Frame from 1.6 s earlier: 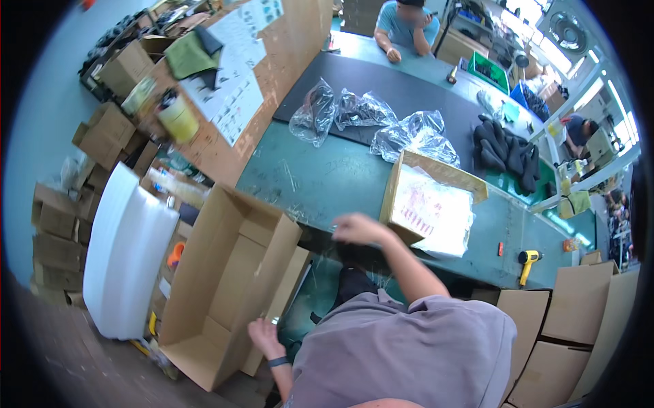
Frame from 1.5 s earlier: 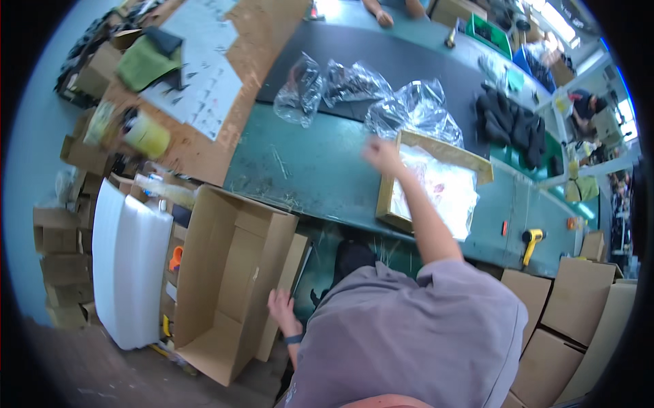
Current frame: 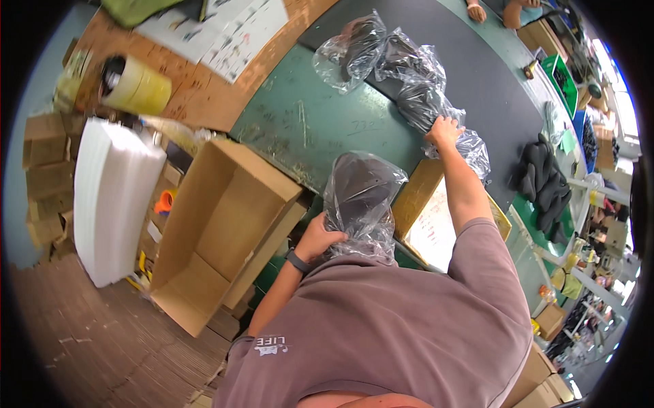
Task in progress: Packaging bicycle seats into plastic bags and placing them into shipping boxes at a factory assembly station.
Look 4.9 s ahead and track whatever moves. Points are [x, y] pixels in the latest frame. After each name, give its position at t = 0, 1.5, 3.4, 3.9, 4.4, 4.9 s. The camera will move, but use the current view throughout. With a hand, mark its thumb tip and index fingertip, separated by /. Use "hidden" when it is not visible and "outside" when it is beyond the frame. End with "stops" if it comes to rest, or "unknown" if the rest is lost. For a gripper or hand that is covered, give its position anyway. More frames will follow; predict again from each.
bagged black bicycle seat: [362, 199] [195, 268] [201, 274] stops
bagged black bicycle seat: [424, 105] [202, 270] [209, 259] stops
bagged black bicycle seat: [353, 51] [353, 51] [239, 220] [223, 243] stops
bagged black bicycle seat: [409, 61] [409, 61] [290, 160] [232, 235] [228, 228] [228, 228]
bagged black bicycle seat: [460, 148] [460, 148] [460, 148] [460, 148] [460, 148] [415, 129]
left hand: [345, 235]/[345, 217] [213, 278]/[200, 276] [244, 244]/[239, 227] [231, 250]/[223, 245] [241, 238]/[230, 222] [386, 162]/[382, 158]
right hand: [431, 139]/[442, 118] [204, 269]/[199, 266] [319, 205]/[307, 170] [227, 240]/[226, 235] [444, 127]/[447, 113] [414, 125]/[416, 112]

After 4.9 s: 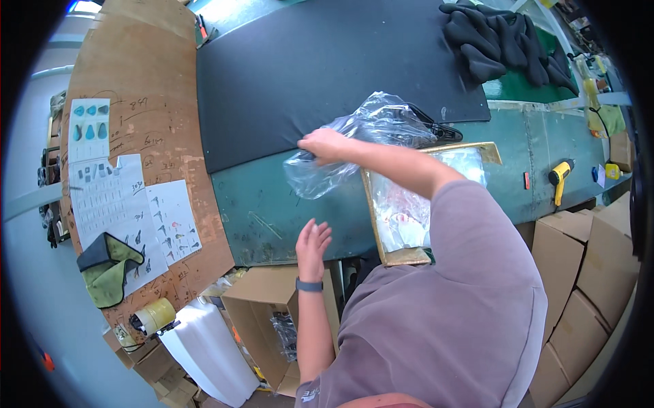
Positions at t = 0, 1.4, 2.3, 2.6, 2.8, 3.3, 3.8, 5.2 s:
bagged black bicycle seat: [325, 161] [321, 255] [293, 302] [294, 297] [289, 309] [278, 337] hidden hidden
bagged black bicycle seat: [401, 122] [302, 182] [249, 298] [278, 301] [279, 304] [273, 328] hidden hidden
cardboard tray of plastic bags: [419, 204] [419, 204] [419, 204] [419, 204] [419, 204] [419, 204] [425, 192] [424, 190]
black bicycle seat: [480, 63] [480, 63] [480, 63] [480, 63] [480, 63] [480, 63] [480, 63] [499, 191]
left hand: [315, 226]/[315, 220] [340, 267]/[327, 265] [304, 297]/[304, 300] [305, 288]/[309, 294] [300, 304]/[294, 307] [330, 288]/[316, 277] [371, 205]/[352, 197] [503, 194]/[498, 177]
right hand: [320, 161]/[311, 149] [326, 166]/[307, 135] [280, 306]/[260, 293] [276, 292]/[276, 290] [287, 302]/[282, 300] [375, 290]/[368, 283] [501, 144]/[505, 132] [490, 216]/[505, 204]

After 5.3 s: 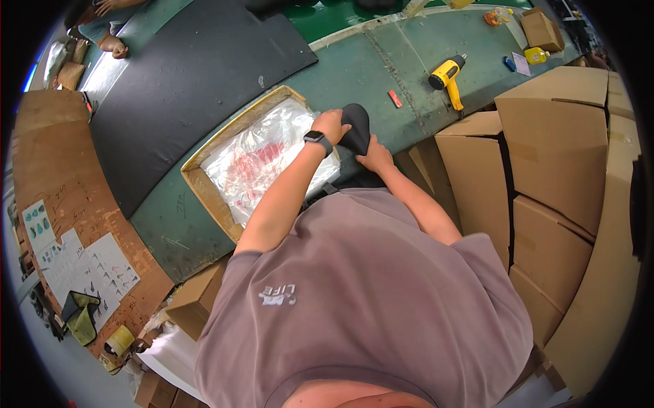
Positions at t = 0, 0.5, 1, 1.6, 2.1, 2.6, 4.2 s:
black bicycle seat: [355, 128] [353, 129] [353, 132] [373, 118] [354, 142] [348, 141] [370, 106]
left hand: [348, 123]/[339, 111] [343, 129]/[332, 126] [338, 128]/[333, 129] [343, 108]/[347, 108] [355, 166]/[309, 123] [307, 98]/[297, 101] [249, 179]/[247, 171]
right hand: [359, 157]/[375, 135] [374, 157]/[379, 132] [379, 156]/[380, 131] [406, 146]/[398, 109] [415, 170]/[397, 102] [387, 178]/[369, 107] [386, 147]/[381, 125]

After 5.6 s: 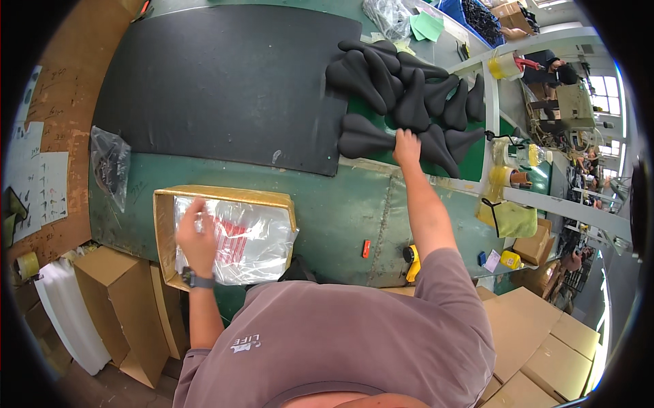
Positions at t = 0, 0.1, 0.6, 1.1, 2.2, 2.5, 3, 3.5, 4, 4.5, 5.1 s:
black bicycle seat: [363, 138] [360, 147] [363, 276] [322, 331] [383, 328] [419, 322] [268, 235] [279, 247] [173, 141] [116, 188] [116, 188]
black bicycle seat: [354, 80] [354, 80] [354, 80] [354, 80] [354, 80] [354, 80] [354, 80] [354, 80] [354, 80] [336, 93] [208, 299]
clear plastic bag: hidden hidden hidden hidden hidden [232, 233] [223, 235] [211, 239] [168, 148] [114, 190] [114, 190]
left hand: [204, 213]/[200, 199] [240, 216]/[240, 205] [326, 305]/[313, 276] [309, 349]/[328, 323] [287, 250]/[280, 243] [264, 247]/[259, 245] [240, 261]/[242, 258] [159, 258]/[164, 256] [99, 187]/[103, 177] [197, 198]/[194, 182] [267, 354]/[270, 336]
right hand: [397, 144]/[399, 133] [389, 170]/[395, 159] [372, 312]/[336, 295] [355, 357]/[309, 361] [389, 365]/[346, 368] [356, 357]/[371, 339] [256, 287]/[257, 271] [252, 318]/[254, 281] [351, 123]/[372, 110] [349, 123]/[365, 120] [275, 306]/[245, 302]

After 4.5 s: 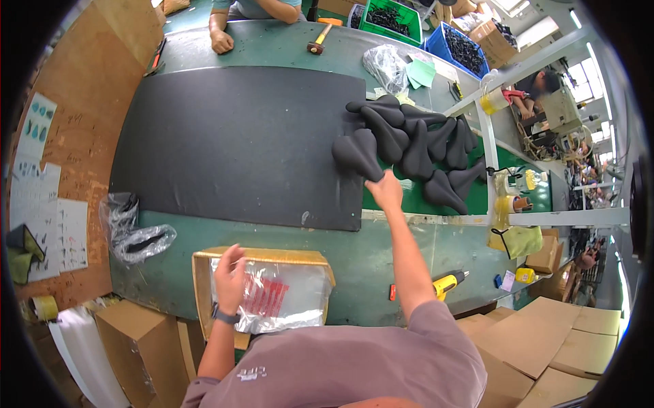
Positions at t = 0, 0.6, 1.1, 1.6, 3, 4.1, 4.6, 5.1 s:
black bicycle seat: [358, 154] [284, 343] [291, 398] outside [354, 334] [286, 316] [267, 303] [169, 233]
clear plastic bag: hidden hidden hidden hidden [269, 289] [262, 356] [267, 345] [169, 237]
left hand: [243, 260]/[238, 245] [334, 390]/[339, 374] [288, 407]/[258, 392] outside/[264, 391] [304, 300]/[301, 297] [236, 361]/[246, 359] [291, 394]/[290, 392] [155, 256]/[158, 252]
right hand: [371, 180]/[384, 176] [334, 350]/[301, 350] [324, 399]/[284, 386] [355, 404]/outside [345, 350]/[353, 340] [300, 339]/[294, 333] [288, 337]/[295, 301] [357, 190]/[368, 178]

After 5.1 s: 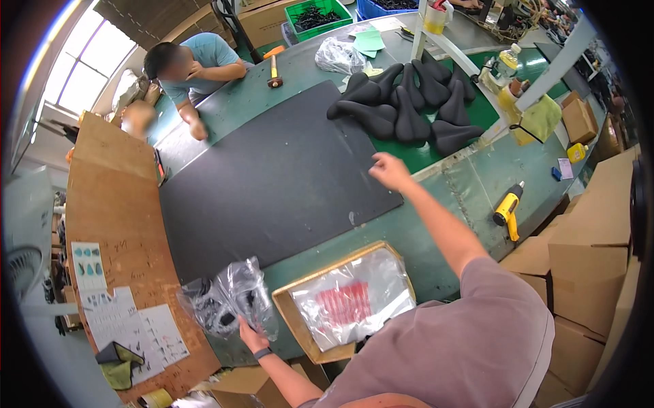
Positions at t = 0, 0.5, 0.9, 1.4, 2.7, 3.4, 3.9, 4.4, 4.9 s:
black bicycle seat: [245, 294] [246, 310] stops
black bicycle seat: [410, 120] [399, 132] [417, 178] [442, 250] [377, 342] [374, 312] [518, 273] [448, 290] [431, 281]
clear plastic bag: [246, 296] [246, 313] stops
left hand: [241, 317]/[243, 313] [277, 335]/[279, 331] [290, 320]/[280, 321] [373, 309]/[357, 299] [373, 368]/[332, 345] [432, 346]/[423, 333] [395, 283]/[387, 283] [395, 285]/[389, 281] [368, 291]/[373, 289]
right hand: [371, 171]/[375, 156] [386, 104]/[408, 100] [428, 179]/[440, 176] [444, 273]/[447, 272] [420, 372]/[414, 345] [411, 358]/[415, 337] [491, 326]/[519, 317] [443, 335]/[448, 325] [427, 312]/[431, 304]

